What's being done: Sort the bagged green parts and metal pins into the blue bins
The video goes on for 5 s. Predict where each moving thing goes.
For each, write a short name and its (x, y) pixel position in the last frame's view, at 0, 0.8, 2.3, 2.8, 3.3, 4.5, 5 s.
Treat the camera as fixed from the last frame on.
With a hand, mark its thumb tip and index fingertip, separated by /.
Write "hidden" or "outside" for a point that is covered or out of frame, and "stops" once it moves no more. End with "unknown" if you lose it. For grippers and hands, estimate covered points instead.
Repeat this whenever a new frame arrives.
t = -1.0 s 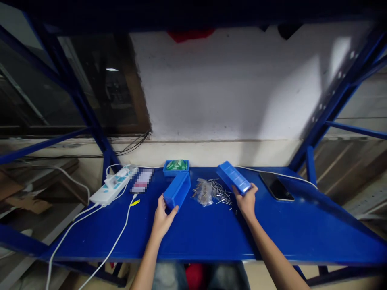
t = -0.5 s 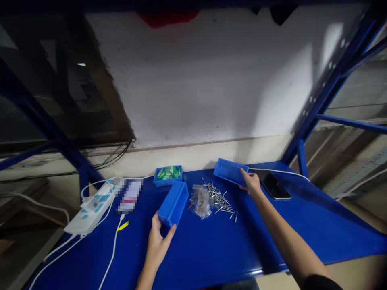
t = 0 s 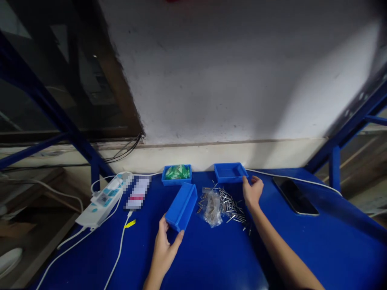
blue plastic bin: (182, 207) (183, 207) (178, 219) (187, 196) hidden (205, 173) (206, 173)
blue plastic bin: (230, 172) (231, 173) (231, 173) (231, 173) (244, 174) (236, 171) (237, 172)
clear bags of metal pins: (211, 206) (211, 234) (220, 233) stops
left hand: (180, 230)/(168, 212) (181, 230)/(169, 212) (176, 242)/(161, 224) (170, 201)/(163, 195) unknown
right hand: (243, 177)/(248, 176) (204, 209)/(203, 197) unknown

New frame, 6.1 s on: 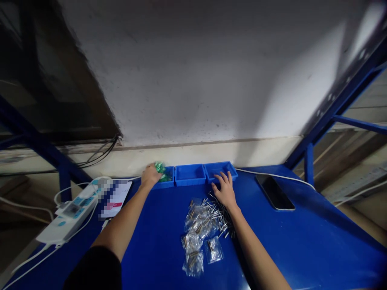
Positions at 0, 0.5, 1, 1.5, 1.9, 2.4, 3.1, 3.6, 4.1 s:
bunch of green bags: (159, 169) (189, 202) (188, 205) (187, 208) (187, 208) (187, 208) (187, 208) (187, 208) (186, 213)
small bunch of green bags: hidden (159, 176) (159, 176) (162, 176) (164, 175) (164, 176) (163, 160) (175, 204) (177, 207)
left hand: (161, 172)/(156, 166) (185, 208)/(188, 194) (188, 213)/(187, 190) unknown
right hand: (214, 183)/(215, 176) (215, 183)/(215, 176) (214, 183)/(216, 175) (214, 183)/(215, 175) (215, 183)/(215, 175) (215, 183)/(215, 176) (215, 183)/(215, 176) (218, 185)/(219, 176) (199, 204)/(200, 192)

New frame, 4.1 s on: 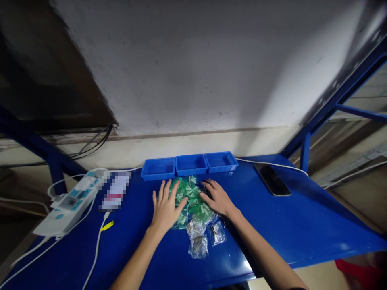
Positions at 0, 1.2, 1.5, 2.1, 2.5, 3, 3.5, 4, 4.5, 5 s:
bunch of green bags: (189, 201) (191, 209) (190, 210) (190, 218) (186, 214) stops
small green bag of parts: hidden hidden hidden hidden (189, 191) (194, 154) (183, 157) (198, 152) (189, 157) (194, 152)
left hand: (186, 199)/(180, 182) (180, 197)/(178, 193) (180, 196)/(180, 191) (188, 200)/(190, 192) (187, 186)/(187, 187) (183, 165)/(190, 165) (178, 162)/(179, 159) (187, 165)/(192, 164) (183, 163)/(185, 159) (185, 163)/(190, 163)
right hand: (202, 193)/(202, 181) (194, 194)/(194, 194) (194, 194)/(192, 188) (191, 205)/(189, 189) (194, 187)/(191, 182) (200, 158)/(202, 148) (194, 163)/(189, 164) (201, 158)/(198, 156) (204, 161)/(194, 158) (200, 159)/(195, 156)

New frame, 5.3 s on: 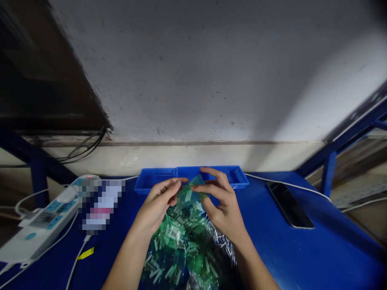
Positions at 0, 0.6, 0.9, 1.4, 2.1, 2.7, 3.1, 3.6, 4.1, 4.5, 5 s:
small green bag of parts: (190, 192) (197, 184) (200, 178) (192, 187) (188, 179) (149, 163) (152, 183) stops
small green bag of parts: hidden hidden hidden hidden hidden hidden hidden (177, 202) (185, 187) (196, 188) (205, 190)
left hand: (182, 182)/(187, 182) (183, 185)/(189, 182) (195, 193)/(199, 190) (182, 182)/(184, 181) (175, 176)/(187, 180) (151, 173)/(152, 163) (176, 202)/(176, 194) (176, 203)/(176, 197) (175, 188)/(184, 193) (178, 184)/(193, 192) (194, 194)/(199, 189)
right hand: (205, 195)/(191, 191) (211, 176)/(204, 174) (210, 180)/(210, 174) (207, 191)/(196, 191) (205, 187)/(194, 181) (206, 185)/(199, 178) (209, 186)/(202, 178) (207, 187)/(200, 179) (191, 186)/(188, 184) (206, 191)/(203, 190) (217, 186)/(208, 198)

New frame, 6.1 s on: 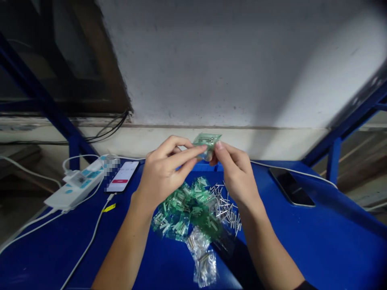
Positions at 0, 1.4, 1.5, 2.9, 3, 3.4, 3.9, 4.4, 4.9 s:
small green bag of parts: hidden hidden hidden (190, 190) (190, 192) (188, 194) (198, 192) (192, 191) (196, 193)
left hand: (196, 159)/(206, 150) (186, 194)/(192, 198) (186, 194)/(192, 195) (183, 195)/(183, 200) (183, 196)/(184, 201) (180, 184)/(189, 198) (189, 201)/(198, 200) (185, 189)/(189, 192) (188, 201)/(198, 196)
right hand: (218, 143)/(207, 161) (202, 185)/(195, 192) (196, 192)/(192, 195) (196, 192)/(197, 192) (196, 191)/(196, 194) (196, 203)/(189, 202) (204, 186)/(201, 199) (203, 201)/(190, 191) (200, 187)/(197, 191)

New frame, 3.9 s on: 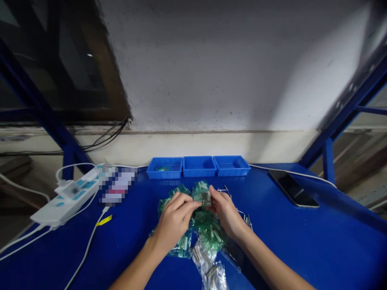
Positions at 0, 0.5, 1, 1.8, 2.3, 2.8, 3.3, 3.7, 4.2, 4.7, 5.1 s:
small green bag of parts: (201, 196) (195, 196) (199, 196) (200, 194) (193, 196) (199, 194) (193, 195) (191, 199) (189, 195) (164, 164) (172, 167)
left hand: (193, 205)/(202, 205) (188, 193)/(192, 197) (191, 206)/(201, 200) (190, 204)/(195, 198) (183, 190)/(190, 198) (188, 205)/(195, 200) (185, 194)/(190, 201) (187, 196)/(188, 198) (185, 194)/(190, 203) (161, 171)/(160, 166) (177, 188)/(173, 185)
right hand: (207, 189)/(204, 203) (207, 206)/(193, 195) (204, 190)/(200, 195) (208, 190)/(201, 203) (204, 202)/(199, 201) (202, 197)/(198, 205) (205, 200)/(196, 195) (203, 207)/(194, 201) (202, 203)/(194, 198) (204, 204)/(195, 193) (200, 203)/(196, 199)

